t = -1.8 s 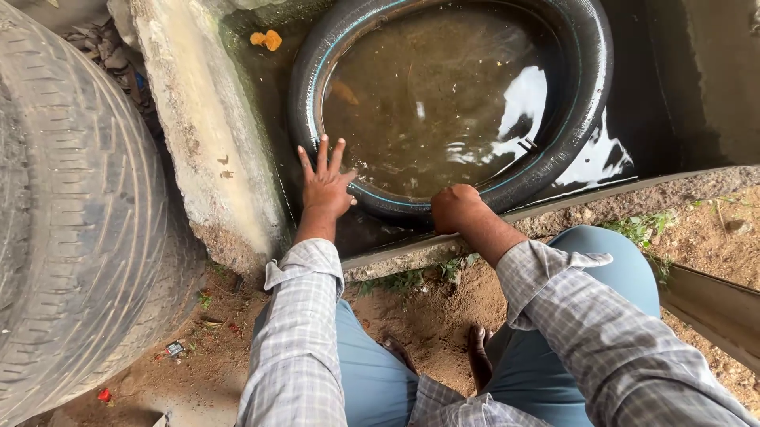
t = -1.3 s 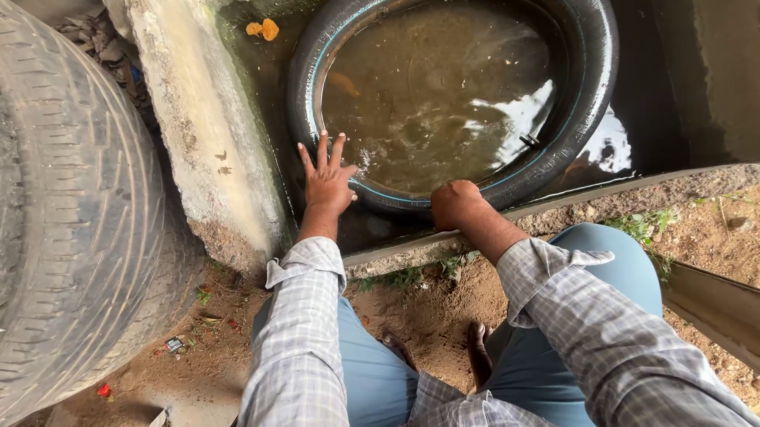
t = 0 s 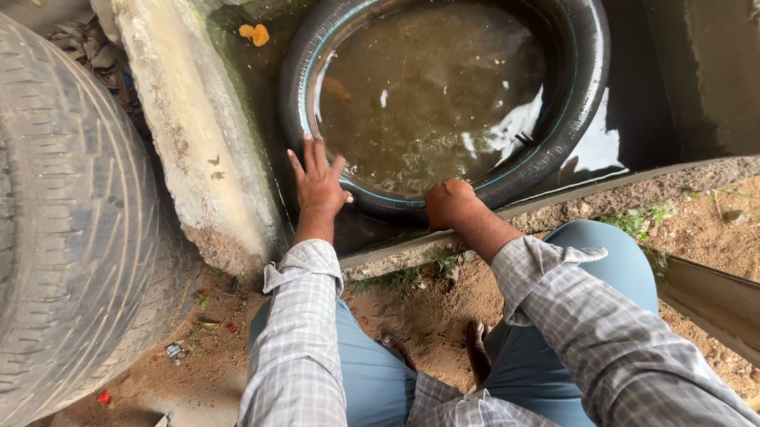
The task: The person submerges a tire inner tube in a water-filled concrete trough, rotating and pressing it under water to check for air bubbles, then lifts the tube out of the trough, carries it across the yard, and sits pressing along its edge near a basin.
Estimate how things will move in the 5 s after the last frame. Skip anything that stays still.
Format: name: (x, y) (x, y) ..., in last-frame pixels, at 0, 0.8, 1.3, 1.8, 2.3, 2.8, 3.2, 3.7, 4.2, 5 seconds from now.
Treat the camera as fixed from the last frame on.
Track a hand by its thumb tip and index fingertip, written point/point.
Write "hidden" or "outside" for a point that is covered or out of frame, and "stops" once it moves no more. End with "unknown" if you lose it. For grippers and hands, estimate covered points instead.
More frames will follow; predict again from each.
black inner tube with blue stripe: (394, 205) (391, 207) (391, 207) (392, 207) (394, 205) (396, 207) (395, 207) (393, 208) (390, 208) (384, 177)
left hand: (352, 198)/(337, 160) (331, 132)/(288, 129) (323, 143)/(298, 136) (329, 141)/(308, 137) (336, 140)/(316, 137) (340, 143)/(298, 136) (325, 140)/(313, 137) (325, 146)/(311, 141) (326, 135)/(295, 142) (274, 152)/(249, 162)
right hand: (435, 228)/(443, 210) (436, 222)/(444, 210) (436, 222)/(444, 212) (436, 223)/(447, 212) (435, 222)/(448, 208) (432, 230)/(445, 211) (432, 230)/(447, 211) (432, 228)/(446, 211) (434, 225)/(447, 209) (477, 162)/(493, 114)

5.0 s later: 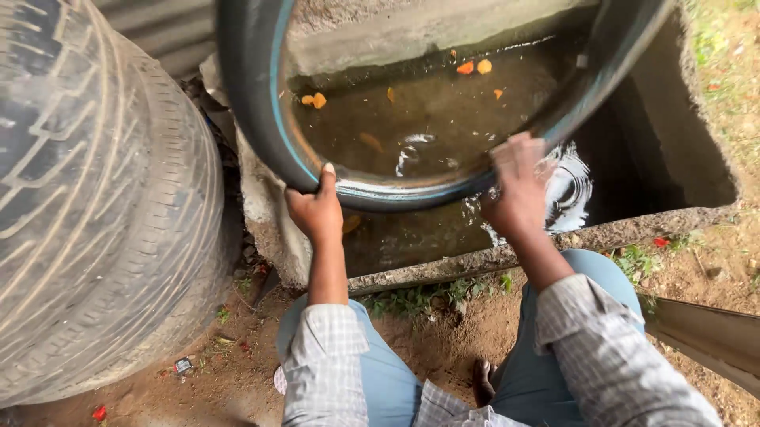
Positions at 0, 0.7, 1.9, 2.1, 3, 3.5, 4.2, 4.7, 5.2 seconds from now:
black inner tube with blue stripe: (410, 196) (425, 188) (420, 186) stops
left hand: (329, 167)/(307, 175) (360, 185)/(341, 183) (390, 186)/(324, 206) (388, 181)/(329, 203) (377, 185)/(345, 185) (374, 188)/(348, 189) (377, 186)/(354, 189) (385, 188)/(357, 191) (390, 188)/(371, 192)
right hand: (483, 193)/(495, 154) (516, 156)/(522, 150) (496, 170)/(497, 160) (490, 172)/(490, 164) (490, 171)/(491, 163) (486, 173)/(486, 165) stops

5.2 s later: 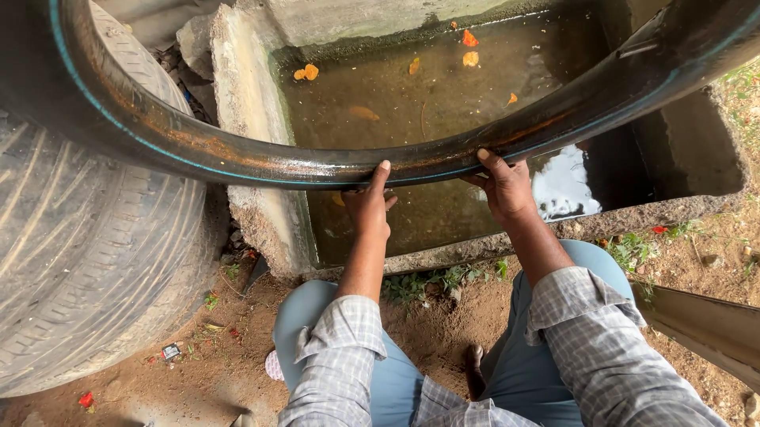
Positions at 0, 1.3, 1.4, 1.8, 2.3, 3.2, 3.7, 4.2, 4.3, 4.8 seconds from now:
left hand: (384, 166)/(364, 170) (360, 162)/(362, 174) (379, 163)/(377, 175) (381, 165)/(374, 177) (362, 163)/(363, 183) (347, 161)/(346, 172) (359, 164)/(343, 172) (393, 173)/(376, 177) (387, 171)/(377, 176) (376, 169)/(366, 179)
right hand: (484, 152)/(485, 144) (482, 152)/(485, 144) (481, 152)/(485, 144) (480, 153)/(479, 147) (481, 152)/(483, 144) (479, 152)/(483, 144) (493, 146)/(496, 137) (501, 145)/(503, 134) (501, 146)/(502, 135) (499, 147)/(497, 139)

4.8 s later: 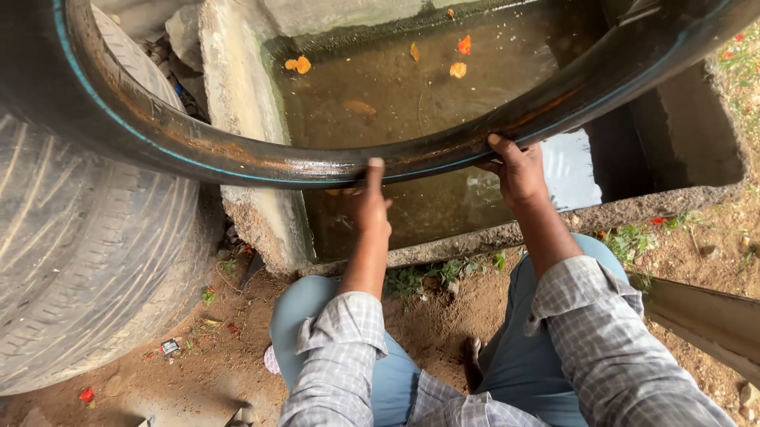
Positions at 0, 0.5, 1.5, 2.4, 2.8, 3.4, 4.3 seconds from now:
black inner tube with blue stripe: (408, 160) (410, 155) (394, 145) (393, 153) (396, 153) (396, 149) (399, 146)
left hand: (370, 162)/(360, 172) (395, 162)/(387, 171) (315, 150)/(298, 162) (335, 150)/(311, 155) (337, 150)/(319, 152) (331, 151)/(317, 152) (334, 147)/(322, 147)
right hand: (495, 138)/(493, 129) (492, 136)/(492, 128) (494, 153)/(491, 145) (421, 105)/(413, 117) (394, 102)/(390, 112) (482, 186)/(488, 192) (434, 103)/(430, 116)

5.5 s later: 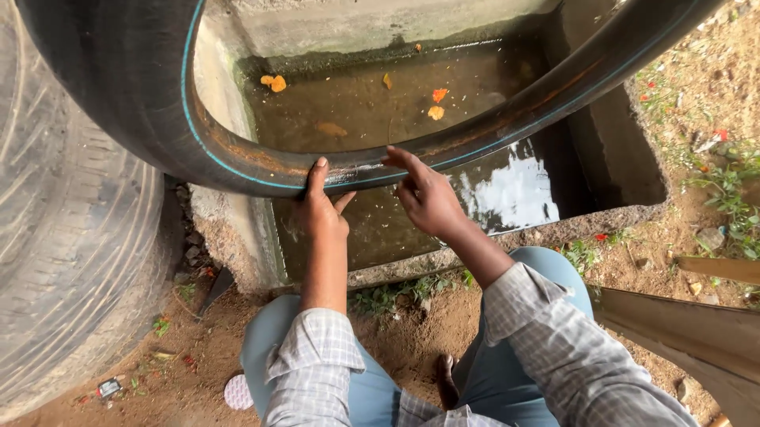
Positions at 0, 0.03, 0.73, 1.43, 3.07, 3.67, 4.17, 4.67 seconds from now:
black inner tube with blue stripe: (380, 166) (379, 166) (384, 161) (373, 166) (383, 190) (389, 190) (419, 173) (400, 185)
left hand: (322, 163)/(310, 163) (322, 163)/(309, 163) (321, 163)/(304, 166) (319, 164)/(316, 163) (328, 168)/(330, 177) (331, 166)/(338, 177) (323, 170)/(329, 181) (330, 177)/(313, 182)
right hand: (403, 191)/(392, 147) (400, 191)/(389, 144) (444, 216)/(441, 209) (387, 153)/(388, 176) unknown

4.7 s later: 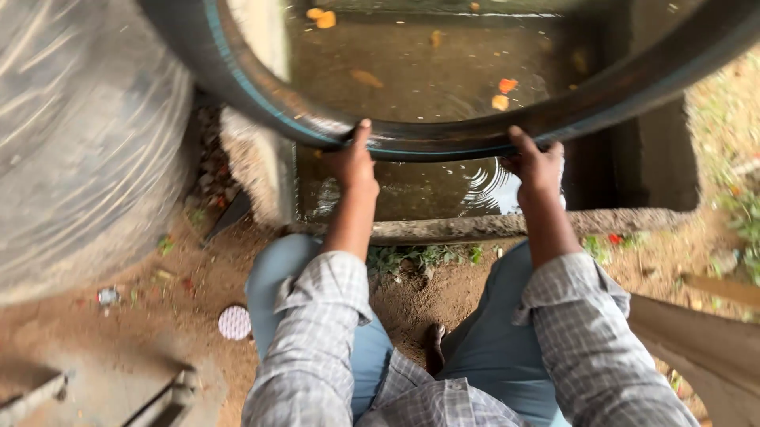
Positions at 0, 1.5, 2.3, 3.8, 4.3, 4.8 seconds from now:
black inner tube with blue stripe: (433, 141) (410, 124) (420, 147) (393, 133) (372, 132) (411, 133)
left hand: (365, 120)/(344, 124) (357, 102)/(345, 99) (370, 125)/(365, 123) (318, 129)/(332, 128) (331, 149)/(329, 142) (355, 114)/(339, 112)
right hand: (515, 131)/(530, 131) (497, 168)/(513, 132) (516, 398)/(513, 401) outside outside (570, 392)/(567, 386)

